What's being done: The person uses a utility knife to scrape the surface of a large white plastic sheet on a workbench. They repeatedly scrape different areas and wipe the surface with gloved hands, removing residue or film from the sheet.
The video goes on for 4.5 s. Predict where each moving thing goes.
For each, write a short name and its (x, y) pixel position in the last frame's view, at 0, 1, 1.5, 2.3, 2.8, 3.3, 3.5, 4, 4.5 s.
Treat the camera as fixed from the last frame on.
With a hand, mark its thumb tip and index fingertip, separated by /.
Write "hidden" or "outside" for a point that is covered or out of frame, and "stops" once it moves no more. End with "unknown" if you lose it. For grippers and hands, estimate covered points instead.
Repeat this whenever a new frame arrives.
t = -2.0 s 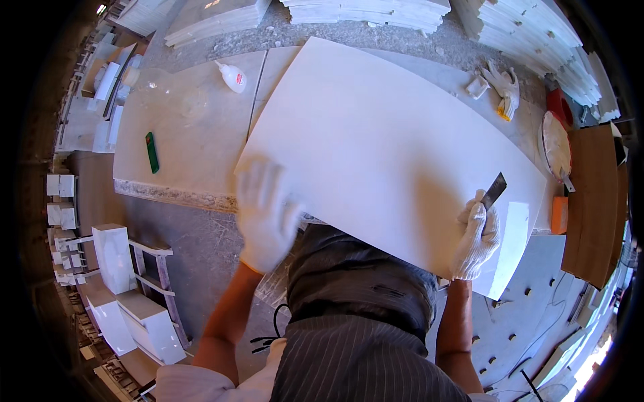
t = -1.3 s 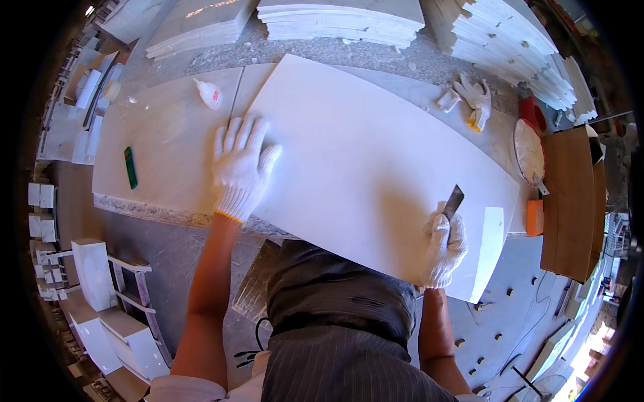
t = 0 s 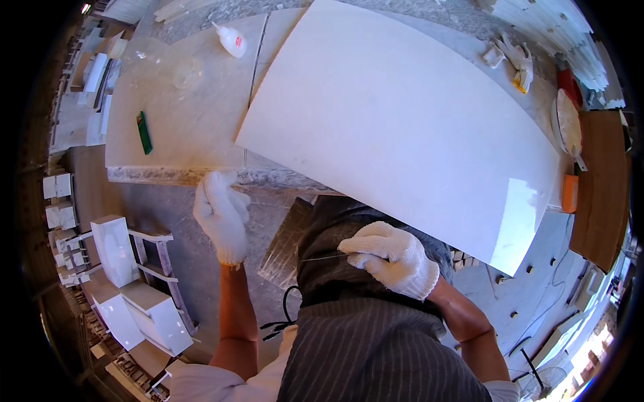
flat metal scraper blade: (327, 257) (329, 253) (329, 250) (348, 267) (369, 253) (397, 221) (390, 218) (419, 267) (364, 272)
left hand: (214, 178)/(228, 176) (259, 141)/(258, 124) (296, 159)/(293, 135) (358, 184)/(361, 157) (367, 161)/(369, 134) (379, 72)/(376, 37) (366, 33)/(344, 4) (461, 183)/(471, 132) (404, 188)/(404, 132)
right hand: (361, 257)/(346, 245) (365, 255)/(348, 241) (367, 253)/(349, 240) (377, 261)/(371, 246) (385, 248)/(388, 230) (409, 221)/(411, 203) (404, 217)/(406, 200) (411, 260)/(409, 238) (386, 266)/(372, 251)

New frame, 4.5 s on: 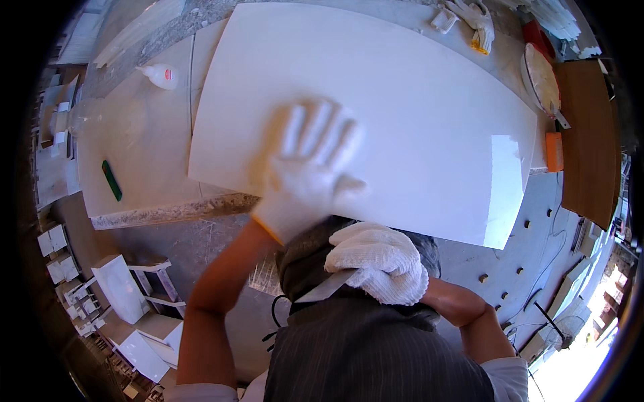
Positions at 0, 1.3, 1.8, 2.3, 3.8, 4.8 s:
flat metal scraper blade: (326, 287) (299, 327) (297, 325) (300, 343) (388, 226) (516, 129)
left hand: (363, 185)/(351, 126) (319, 203)/(314, 175) (342, 198)/(338, 162) (348, 242)/(355, 224) (344, 195)/(350, 163) (326, 155)/(329, 139)
right hand: (347, 278)/(331, 264) (329, 318)/(316, 299) (329, 313)/(315, 297) (336, 325)/(323, 311) (404, 234)/(408, 218) (525, 164)/(528, 143)

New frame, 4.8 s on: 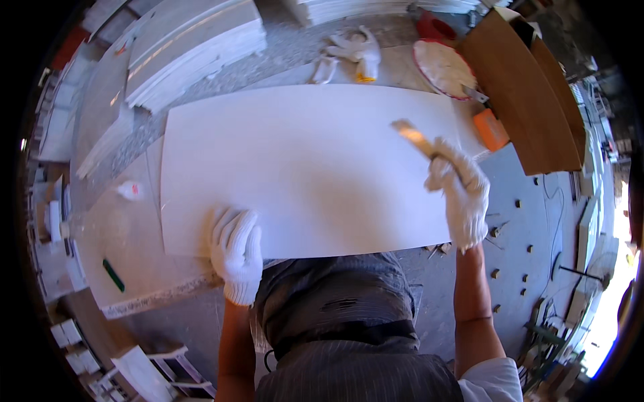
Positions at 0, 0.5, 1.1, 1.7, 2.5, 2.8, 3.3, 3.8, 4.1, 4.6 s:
flat metal scraper blade: (416, 139) (451, 88) (445, 86) (399, 187) (330, 258) (328, 249) (346, 241) (313, 299) (315, 302) (332, 261)
small white glue bottle with red label: (130, 190) (130, 190) (130, 190) (130, 190) (130, 190) (130, 190) (130, 190) (122, 182) (123, 178) (188, 240)
left hand: (256, 227)/(253, 214) (255, 225)/(251, 213) (255, 225)/(252, 213) (259, 222)/(255, 208) (265, 236)/(260, 225) (265, 235)/(262, 224) (210, 237)/(192, 229) (135, 179)/(124, 183) (131, 173)/(126, 179) (203, 236)/(197, 224)
right hand: (437, 167)/(434, 145) (460, 96)/(459, 93) (460, 93)/(456, 88) (422, 199)/(416, 185) (353, 268)/(351, 253) (350, 262)/(349, 247) (359, 269)/(348, 250) (332, 313)/(317, 299) (345, 313)/(323, 291) (351, 279)/(344, 257)

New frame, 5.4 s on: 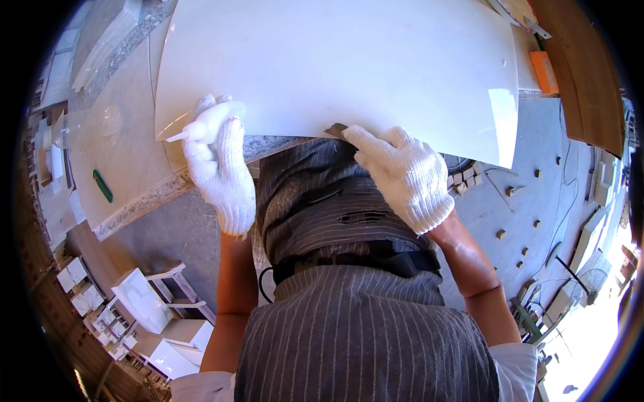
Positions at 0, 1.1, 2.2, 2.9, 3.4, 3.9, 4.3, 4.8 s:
flat metal scraper blade: (340, 132) (347, 141) (358, 180) (359, 177) stops
small white glue bottle with red label: (212, 121) (215, 124) (296, 136) stops
left hand: (227, 122)/(222, 105) (238, 130)/(221, 106) (280, 140)/(288, 120) stops
right hand: (368, 158)/(357, 131) (374, 165)/(364, 140) (380, 206)/(373, 181) stops

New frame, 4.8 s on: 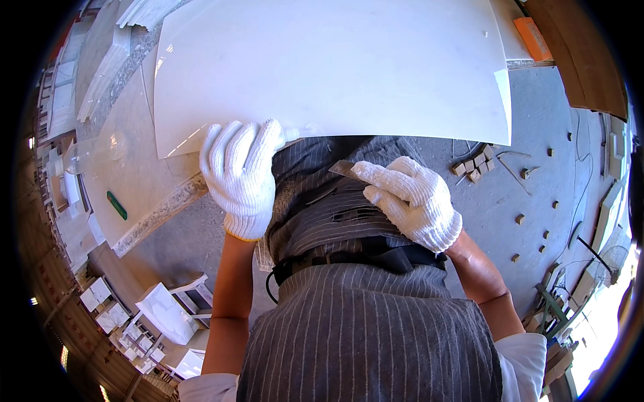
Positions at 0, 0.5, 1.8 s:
flat metal scraper blade: (345, 169) (345, 169) (304, 184)
small white glue bottle with red label: (278, 137) (278, 137) (132, 144)
left hand: (271, 142)/(274, 126) (271, 144)/(273, 126) (141, 138)/(132, 137)
right hand: (369, 195)/(361, 169) (369, 194)/(361, 169) (339, 201)/(313, 159)

